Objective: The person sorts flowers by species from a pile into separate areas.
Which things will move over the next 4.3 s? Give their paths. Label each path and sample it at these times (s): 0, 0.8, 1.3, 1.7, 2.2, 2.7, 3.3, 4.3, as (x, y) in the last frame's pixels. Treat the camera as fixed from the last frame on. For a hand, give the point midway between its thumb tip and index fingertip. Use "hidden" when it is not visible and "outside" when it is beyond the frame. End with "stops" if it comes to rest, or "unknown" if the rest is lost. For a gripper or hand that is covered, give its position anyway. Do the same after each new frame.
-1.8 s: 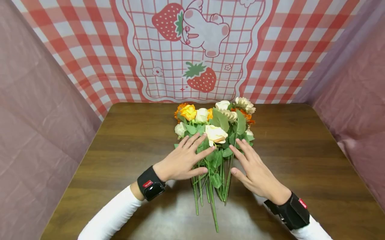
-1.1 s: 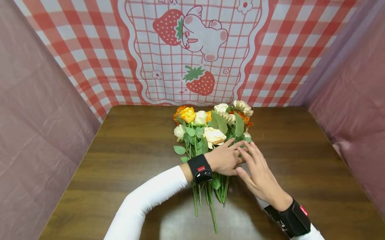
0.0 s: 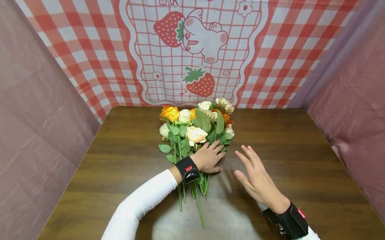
pile of mixed artificial flowers: (196, 143) (176, 142) (160, 142) (147, 142) (136, 142) stops
orange sunflower: (221, 127) (200, 126) (183, 125) (170, 125) (159, 125) stops
cream-peach rose: (197, 148) (175, 147) (160, 148) (146, 148) (135, 147) stops
cream sunflower: (205, 125) (184, 123) (168, 123) (154, 123) (144, 123) stops
right hand: (239, 161) (233, 163) (231, 164) (229, 164) (228, 164) (229, 163) (221, 155) (220, 154)

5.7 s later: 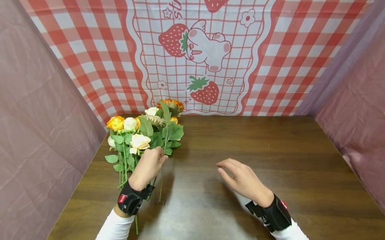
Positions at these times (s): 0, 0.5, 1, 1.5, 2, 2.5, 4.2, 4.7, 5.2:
orange sunflower: (167, 131) (191, 136) (199, 142) (209, 143) (237, 122) (271, 123) (297, 148) (291, 144) (291, 144)
left hand: (170, 156) (188, 161) (204, 171) (207, 172) (202, 166) (201, 166) (202, 169) (201, 169) (195, 164)
right hand: (221, 168) (211, 175) (201, 184) (207, 182) (238, 160) (275, 154) (307, 177) (310, 160) (307, 153)

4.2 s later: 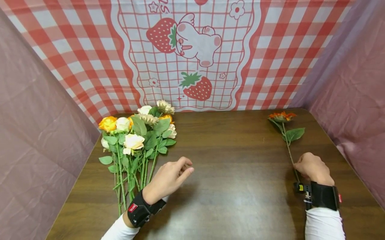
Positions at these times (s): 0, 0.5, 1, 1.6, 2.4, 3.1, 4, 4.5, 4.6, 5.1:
cream-peach rose: (132, 157) (132, 157) (132, 157) (132, 157) (132, 157) (129, 157) (138, 139) (167, 126) (171, 126) (198, 126)
left hand: (196, 167) (196, 167) (189, 162) (138, 154) (124, 182) (124, 188) (141, 164) (176, 154) (183, 153) (207, 153)
right hand: (302, 169) (304, 153) (300, 146) (275, 138) (261, 142) (256, 145) (252, 148) (223, 165) (215, 169) (207, 177)

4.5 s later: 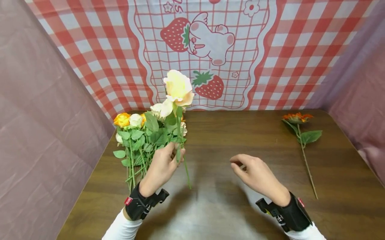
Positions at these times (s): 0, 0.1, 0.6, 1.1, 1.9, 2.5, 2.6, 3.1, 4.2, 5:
cream-peach rose: (179, 123) (182, 123) (209, 125) (224, 121) (242, 132) (236, 144) stops
left hand: (187, 151) (194, 151) (217, 152) (222, 153) (217, 155) (216, 155) (216, 156) (216, 157) (167, 164) (163, 168)
right hand: (233, 164) (225, 168) (217, 175) (225, 167) (250, 165) (247, 175) (247, 175) (245, 172) (240, 164) (238, 165)

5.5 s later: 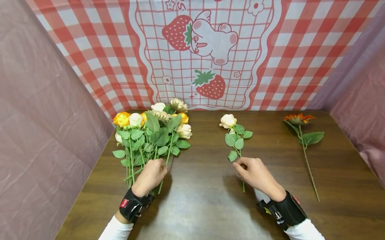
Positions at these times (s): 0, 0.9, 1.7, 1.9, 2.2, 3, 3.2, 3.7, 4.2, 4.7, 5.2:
yellow-orange rose: (174, 137) (182, 132) (213, 120) (217, 121) (222, 125) (247, 132) (243, 136) (241, 141) stops
left hand: (167, 169) (178, 167) (216, 170) (220, 171) (222, 170) (213, 164) (213, 164) (212, 165) (190, 157) (149, 163) (145, 152)
right hand: (238, 167) (232, 170) (218, 173) (218, 172) (220, 169) (249, 161) (248, 164) (247, 168) (245, 165) (242, 165) (241, 165)

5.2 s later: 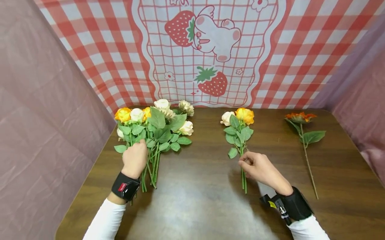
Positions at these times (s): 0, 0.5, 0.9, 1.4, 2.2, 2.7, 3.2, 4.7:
cream sunflower: (159, 129) (159, 129) (157, 130) (148, 119) (162, 113) (210, 125) (219, 132) (322, 132)
left hand: (147, 148) (154, 151) (153, 150) (150, 139) (167, 133) (212, 151) (223, 157) (214, 149)
right hand: (241, 162) (240, 164) (240, 164) (238, 164) (234, 166) (223, 167) unknown

